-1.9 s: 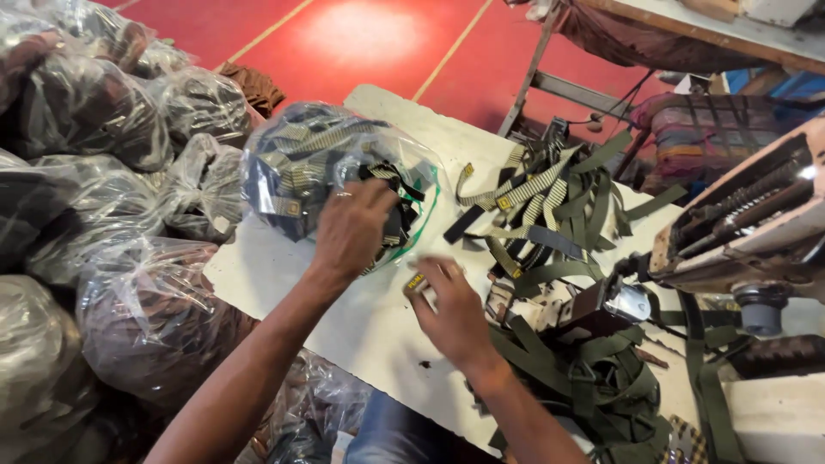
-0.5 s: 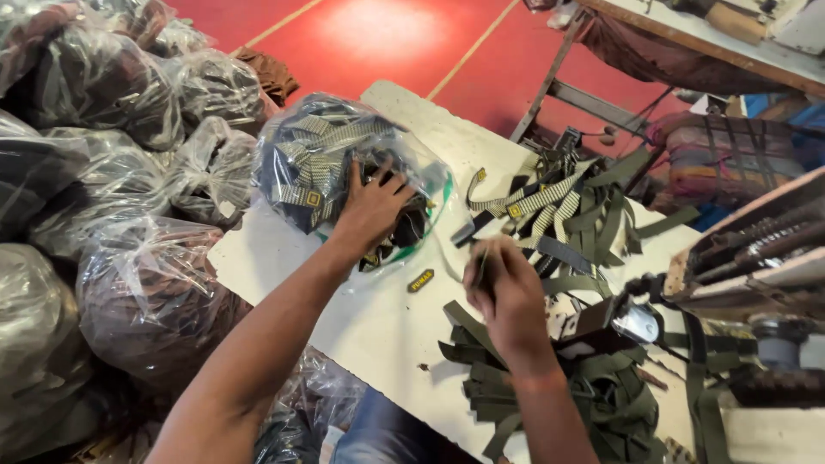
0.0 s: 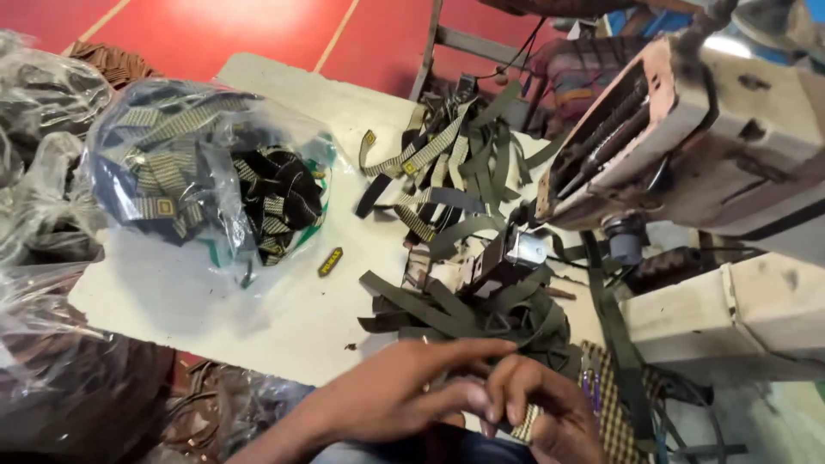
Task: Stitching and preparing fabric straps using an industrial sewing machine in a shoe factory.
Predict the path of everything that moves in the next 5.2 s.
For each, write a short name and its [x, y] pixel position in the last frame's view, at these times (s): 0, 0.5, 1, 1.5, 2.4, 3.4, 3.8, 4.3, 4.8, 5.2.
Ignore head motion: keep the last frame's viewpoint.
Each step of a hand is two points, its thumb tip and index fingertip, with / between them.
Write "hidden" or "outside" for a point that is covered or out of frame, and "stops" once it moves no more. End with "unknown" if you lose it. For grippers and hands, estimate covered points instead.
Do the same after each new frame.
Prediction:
striped black and cream strap: [523, 420] [480, 394] [467, 398] [465, 404] [455, 397] [483, 369] [492, 378] [501, 396] [505, 398] [498, 392]
olive green strap with ring: hidden hidden hidden hidden [512, 333] [489, 389] [479, 406] [484, 416] stops
left hand: [477, 397]/[507, 345] [468, 419]/[475, 402] [460, 414]/[476, 418] [452, 428]/[472, 409] [431, 413]/[442, 413] [472, 369]/[481, 359] [478, 369]/[493, 362] [497, 391]/[495, 374] [483, 400]/[501, 394] [485, 390]/[494, 386]
right hand: [539, 420]/[515, 422] [482, 416]/[479, 373] [488, 413]/[480, 387] [479, 420]/[477, 394] [520, 366]/[505, 357] [504, 382]/[498, 352] [503, 388]/[494, 363] [504, 402]/[493, 372] [503, 409]/[493, 382] [498, 410]/[494, 389]

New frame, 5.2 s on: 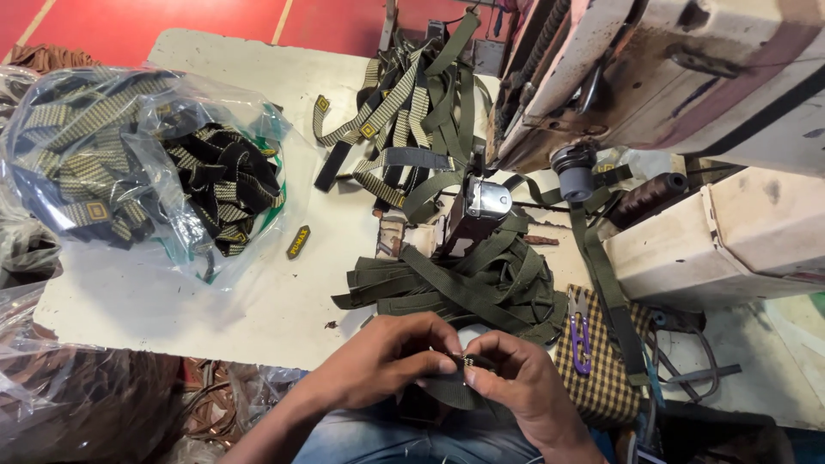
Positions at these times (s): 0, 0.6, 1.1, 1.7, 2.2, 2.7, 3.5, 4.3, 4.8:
striped black and cream strap: [465, 365] [474, 354] [473, 336] [384, 236] [381, 235] [383, 246] [443, 282] [456, 219] [456, 219]
olive green strap with ring: [458, 393] [463, 388] [465, 373] [460, 234] [457, 228] [448, 231] [477, 215] stops
purple thread snips: [580, 335] [580, 335] [580, 335] hidden hidden hidden hidden [584, 342] [428, 230]
joined green and striped strap: hidden hidden hidden hidden [447, 170] [447, 170] [447, 170] [437, 181] [428, 170]
left hand: [447, 366]/[457, 360] [460, 360]/[470, 347] [459, 344]/[466, 340] [464, 205]/[456, 217] [454, 195]/[449, 207] [452, 192]/[456, 202] [452, 227]/[465, 207] [427, 187]/[429, 177] [407, 185]/[406, 178]
right hand: [471, 382]/[465, 361] [484, 376]/[475, 350] [482, 359]/[474, 334] [486, 213]/[489, 198] [487, 206]/[487, 193] [496, 197]/[498, 187] [552, 268]/[559, 251] [593, 347]/[572, 336] [446, 222]/[422, 235]

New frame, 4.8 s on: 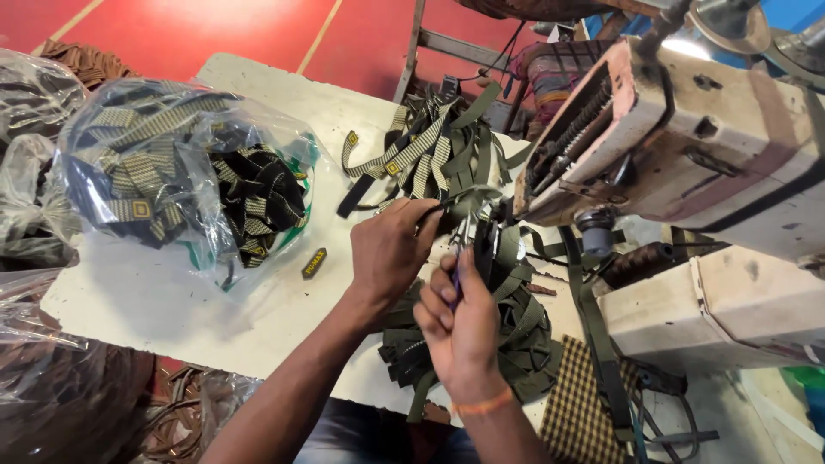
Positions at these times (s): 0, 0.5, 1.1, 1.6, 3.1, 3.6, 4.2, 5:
striped black and cream strap: [482, 251] [482, 251] [482, 251] [479, 298] [511, 258] [479, 255] [477, 248] [485, 239]
olive green strap with ring: [508, 247] [508, 247] [508, 247] [511, 254] [446, 222] [459, 247] [495, 299] [481, 271]
purple thread snips: [460, 258] [462, 270] [555, 387] [577, 396] stops
joined green and striped strap: [458, 204] [439, 186] [451, 109] [455, 121] stops
left hand: [438, 215]/[437, 208] [424, 197]/[422, 182] [457, 103]/[450, 62] [486, 219]/[505, 215] [459, 228]/[469, 209] [466, 274]/[465, 245] [473, 268]/[467, 234] [471, 246]/[475, 231]
right hand: [472, 252]/[450, 262] [479, 259]/[449, 269] [571, 365]/[545, 359] [450, 324]/[507, 295] [518, 274]/[513, 237] [517, 288]/[495, 242] [507, 299]/[513, 274] [499, 285]/[497, 268]

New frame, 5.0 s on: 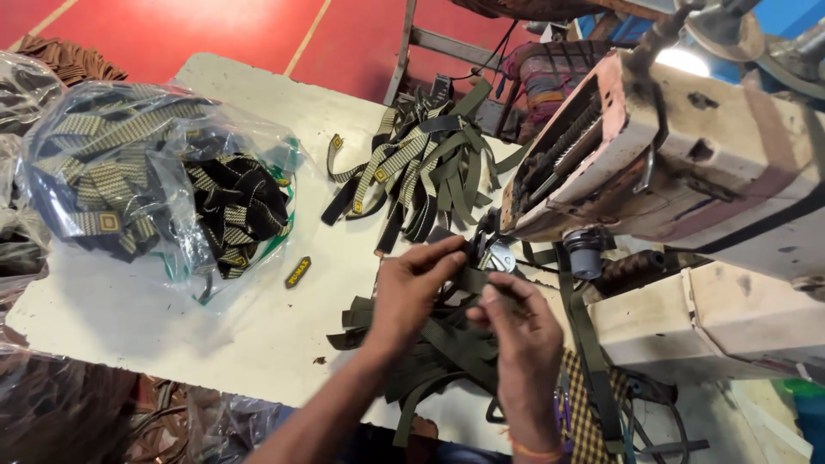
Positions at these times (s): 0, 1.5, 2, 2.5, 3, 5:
striped black and cream strap: [474, 247] [481, 235] [415, 271] [409, 259] stops
olive green strap with ring: [470, 280] [478, 261] [441, 226] [439, 254] stops
left hand: [460, 255]/[464, 238] [479, 227]/[481, 223] [428, 205]/[427, 195] [360, 297]/[354, 282] [353, 310]/[349, 302] [495, 434]/[493, 412]

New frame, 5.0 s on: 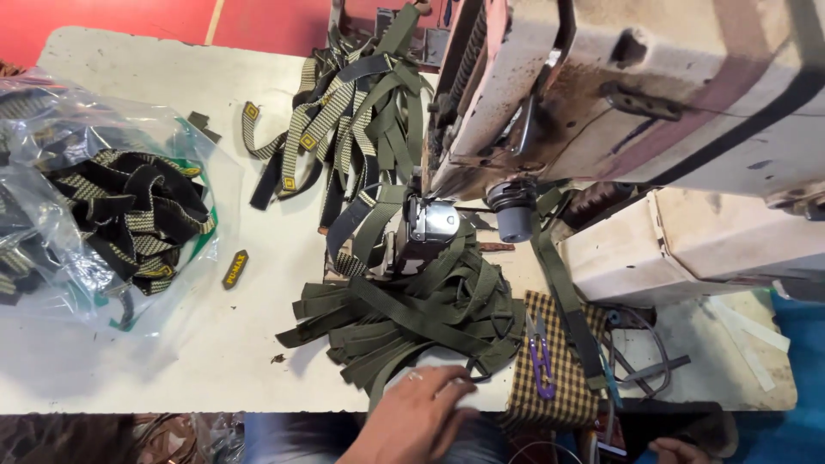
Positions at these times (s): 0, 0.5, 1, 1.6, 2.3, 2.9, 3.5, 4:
clear plastic bag of striped straps: [97, 206] [97, 206] [97, 206] [60, 198] [37, 223] [51, 207] [50, 209] [70, 213]
striped black and cream strap: hidden hidden hidden hidden [169, 250] [201, 252] [187, 249] [198, 226]
left hand: [463, 406]/[460, 382] [386, 352]/[401, 320] [363, 367]/[362, 339] [194, 212]/[171, 200] [153, 251]/[155, 222] [190, 212]/[195, 204] [164, 185]/[161, 187] [170, 206]/[190, 194]
right hand: [653, 446]/[648, 439] [477, 354]/[476, 329] [488, 362]/[492, 347] [462, 367]/[461, 353] [171, 289]/[190, 249] [218, 262]/[186, 253] [227, 273]/[191, 274] [192, 242]/[213, 218]

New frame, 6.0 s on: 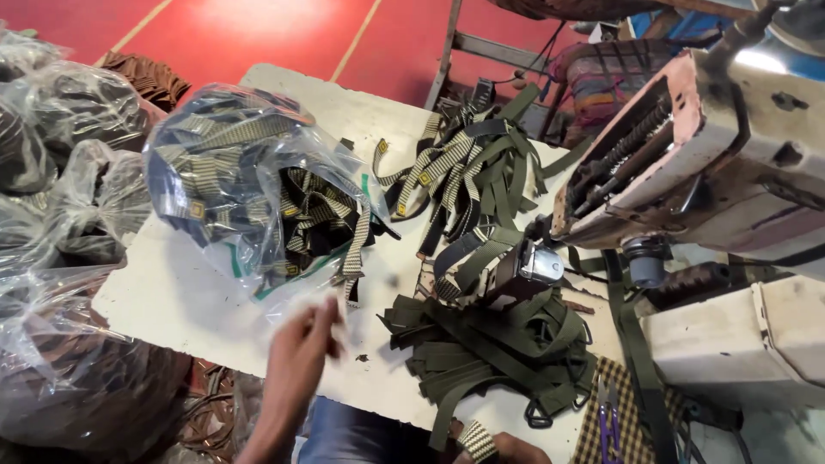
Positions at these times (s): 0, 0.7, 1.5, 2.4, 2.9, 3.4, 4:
striped black and cream strap: [477, 441] [406, 448] [460, 401] [458, 399] [465, 381] [482, 379] [505, 408]
olive green strap with ring: [483, 345] [483, 345] [486, 335] [526, 339] [558, 430] [487, 436] [486, 436]
left hand: [331, 304]/[346, 332] [444, 376]/[461, 375] [442, 407]/[446, 399] [454, 397]/[453, 394] [461, 382]/[460, 380] [478, 378]/[471, 377] [490, 405]/[495, 403]
right hand: [504, 443]/[475, 443] outside/[450, 422] [555, 403]/[563, 382] [559, 403]/[564, 379] [595, 423]/[585, 384] [530, 438]/[519, 407] [521, 421]/[508, 396]

